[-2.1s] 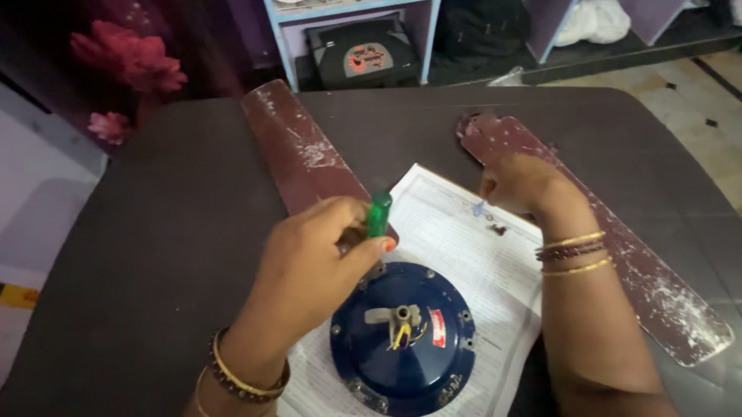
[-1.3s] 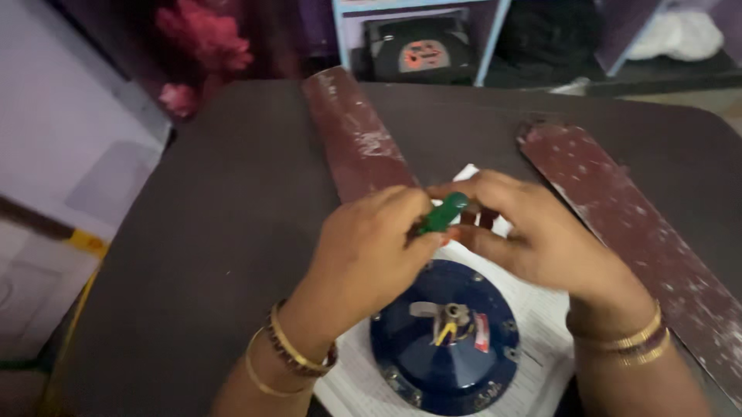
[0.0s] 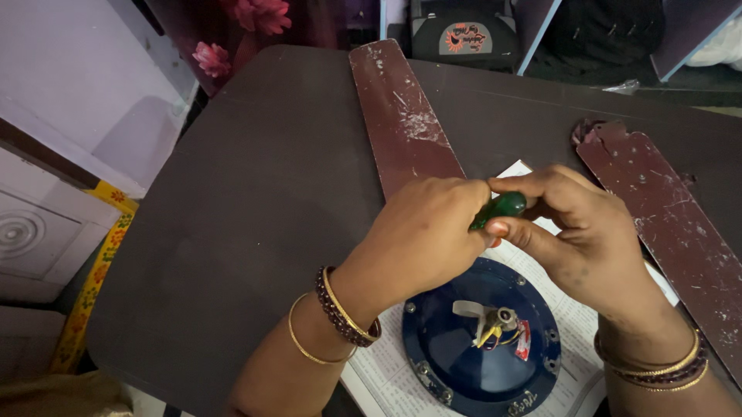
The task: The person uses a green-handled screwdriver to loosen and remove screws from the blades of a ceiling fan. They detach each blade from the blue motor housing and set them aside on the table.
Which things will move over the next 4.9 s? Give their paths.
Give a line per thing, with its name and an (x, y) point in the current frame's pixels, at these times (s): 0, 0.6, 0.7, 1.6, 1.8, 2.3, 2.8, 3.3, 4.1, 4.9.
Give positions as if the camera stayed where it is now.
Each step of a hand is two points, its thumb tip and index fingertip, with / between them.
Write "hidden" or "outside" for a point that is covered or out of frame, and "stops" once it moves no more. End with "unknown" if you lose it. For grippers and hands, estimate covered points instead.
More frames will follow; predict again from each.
green-handled screwdriver: (489, 213) (489, 217) (494, 217) (497, 213) (491, 210) (478, 220) (473, 225) (471, 230) (474, 228) (525, 220)
blue fan motor housing: (481, 337) (481, 337) (481, 337) (481, 337) (481, 337) (482, 325) (485, 322) (484, 321) (488, 325) (486, 331)
left hand: (496, 237)/(475, 219) (493, 236)/(466, 230) (489, 237)/(462, 232) (485, 233)/(462, 235) (478, 232)/(457, 226) (419, 248)/(437, 218) (446, 282)/(423, 240) (444, 280)/(433, 248) (468, 367)/(431, 242) (452, 356)/(442, 247)
right hand: (496, 228)/(494, 192) (485, 237)/(490, 191) (477, 238)/(488, 188) (478, 227)/(505, 207) (473, 218)/(498, 202) (480, 208)/(503, 189) (480, 212)/(504, 192) (484, 228)/(488, 199) (489, 213)/(488, 200) (565, 197)/(523, 215)

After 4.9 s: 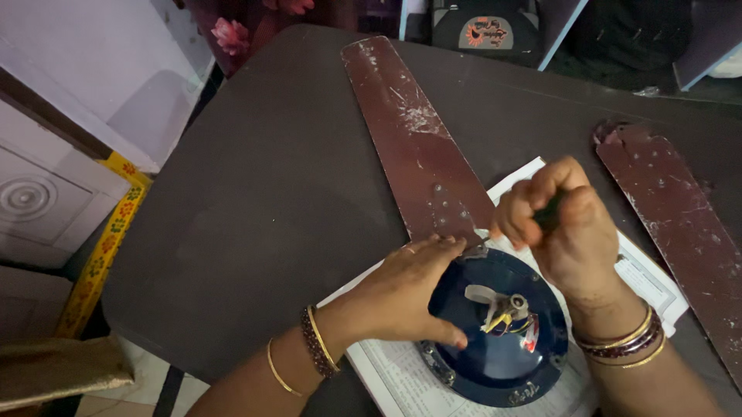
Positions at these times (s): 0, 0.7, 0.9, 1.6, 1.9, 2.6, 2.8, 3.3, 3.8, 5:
green-handled screwdriver: (543, 215) (512, 210) (502, 209) (502, 216) (509, 223) (500, 219) (507, 212) (501, 221) (504, 212) (509, 212)
left hand: (456, 346)/(453, 239) (491, 234)/(498, 210) (497, 233)/(489, 209) (496, 238)/(485, 224) (500, 245)/(492, 218) (496, 234)/(489, 216) (498, 235)/(479, 219) (504, 249)/(512, 208) (511, 243)/(493, 213) (496, 231)/(506, 208)
right hand: (586, 194)/(540, 211) (490, 224)/(504, 182) (489, 229)/(497, 190) (502, 237)/(511, 190) (494, 242)/(521, 214) (518, 225)/(513, 202) (500, 232)/(515, 195) (511, 229)/(515, 203) (494, 231)/(529, 206) (510, 222)/(516, 182)

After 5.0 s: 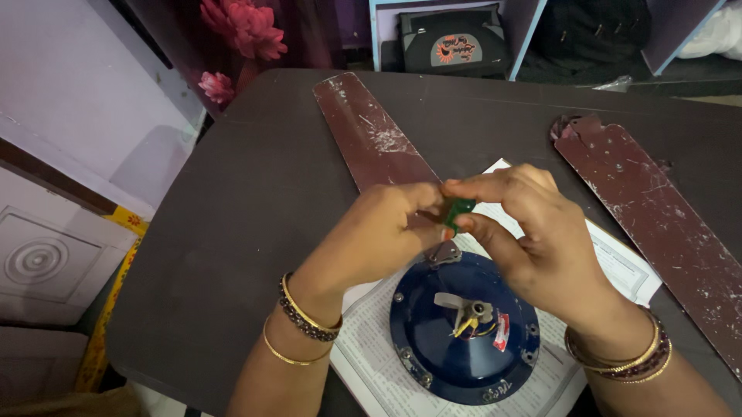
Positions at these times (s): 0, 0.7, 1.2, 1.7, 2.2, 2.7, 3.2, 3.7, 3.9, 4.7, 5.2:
left hand: (448, 234)/(456, 212) (454, 248)/(451, 216) (458, 239)/(451, 213) (451, 240)/(453, 218) (459, 247)/(455, 207) (453, 228)/(443, 210) (467, 226)/(437, 211) (464, 227)/(437, 211) (464, 224)/(439, 210) (461, 227)/(435, 207) (457, 228)/(450, 214)
right hand: (456, 224)/(453, 189) (456, 230)/(452, 198) (448, 239)/(448, 196) (462, 227)/(447, 193) (458, 224)/(456, 192) (454, 225)/(452, 178) (448, 225)/(458, 174) (445, 224)/(451, 177) (444, 225)/(450, 176) (441, 228)/(453, 179) (453, 211)/(450, 175)

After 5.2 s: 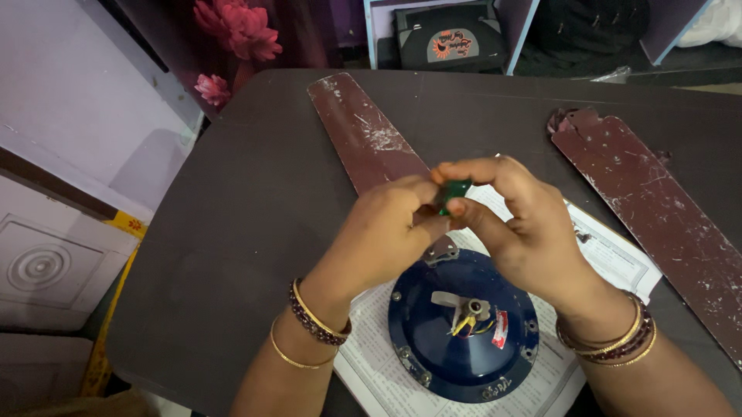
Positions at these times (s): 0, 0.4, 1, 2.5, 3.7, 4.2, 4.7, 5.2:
green-handled screwdriver: (449, 202) (389, 155) (372, 214) (347, 191) (422, 235) (442, 255) (432, 259) (420, 241)
maroon fan blade: (380, 156) (380, 156) (381, 158) (372, 83) (551, 41) outside (718, 208) (657, 207)
left hand: (453, 224)/(446, 210) (408, 173)/(395, 175) (389, 227)/(370, 231) (373, 206)/(360, 187) (442, 242)/(438, 225) (457, 261)/(449, 252) (453, 263)/(446, 261) (438, 244)/(438, 234)
right hand: (449, 207)/(445, 171) (460, 193)/(451, 180) (429, 255)/(432, 244) (592, 226)/(590, 219) (605, 205)/(587, 194) outside outside outside

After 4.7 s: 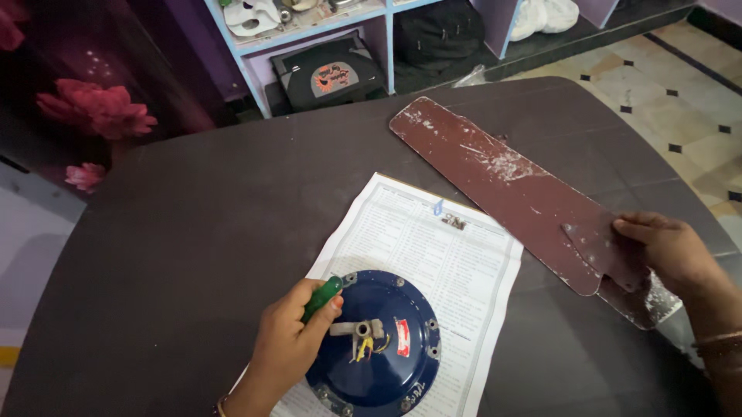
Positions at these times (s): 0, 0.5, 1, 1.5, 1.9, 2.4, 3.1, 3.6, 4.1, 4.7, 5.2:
green-handled screwdriver: (320, 300) (292, 291) (288, 310) (293, 305) (339, 311) (453, 221) (433, 236) (424, 241) (401, 255) (397, 259) (397, 260)
maroon fan blade: (512, 191) (492, 196) (427, 206) stops
left hand: (340, 298)/(335, 297) (309, 288)/(310, 278) (311, 311)/(303, 274) (301, 306)/(298, 297) (347, 320)/(340, 280) (399, 351)/(342, 283) (392, 341)/(369, 313) (392, 341)/(369, 312) (390, 340)/(366, 314) (386, 340)/(371, 320) (386, 342)/(372, 324)
right hand: (620, 221)/(611, 218) (614, 213)/(614, 210) (583, 233)/(598, 209) outside/(422, 409) (359, 353)/(337, 290) (466, 201)/(479, 186) (482, 169)/(464, 200) (466, 182)/(451, 207) (443, 204)/(431, 231) (434, 188)/(427, 230) (439, 185)/(441, 234)

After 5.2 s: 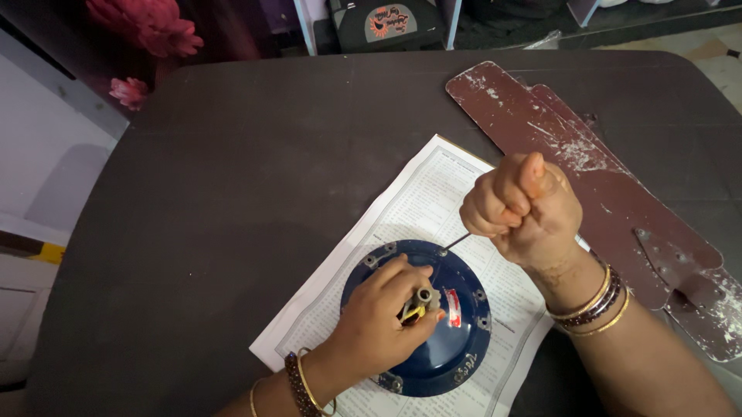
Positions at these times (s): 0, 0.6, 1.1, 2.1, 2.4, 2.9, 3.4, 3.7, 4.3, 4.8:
green-handled screwdriver: (473, 233) (532, 209) (515, 205) (496, 257) (493, 264) (481, 279) (485, 269) (501, 255) (477, 294) (472, 302)
blue fan motor housing: (416, 317) (422, 306) (420, 305) (396, 284) (396, 283) (396, 283) (399, 281) (408, 276) (397, 278) (398, 277)
left hand: (439, 315)/(426, 294) (439, 296)/(420, 276) (422, 343)/(422, 257) (405, 283)/(400, 250) (403, 278)/(398, 252) (404, 280)/(401, 252) (406, 277)/(398, 240) (438, 304)/(444, 257) (435, 285)/(432, 251) (435, 288)/(434, 257)
right hand: (546, 156)/(529, 212) (584, 174)/(590, 194) (527, 172)/(541, 83) (554, 174)/(548, 235) (544, 186)/(547, 246) (538, 208)/(525, 246) (556, 188)/(524, 239) (526, 195)/(501, 237) (569, 240)/(526, 293) (571, 259)/(547, 313)

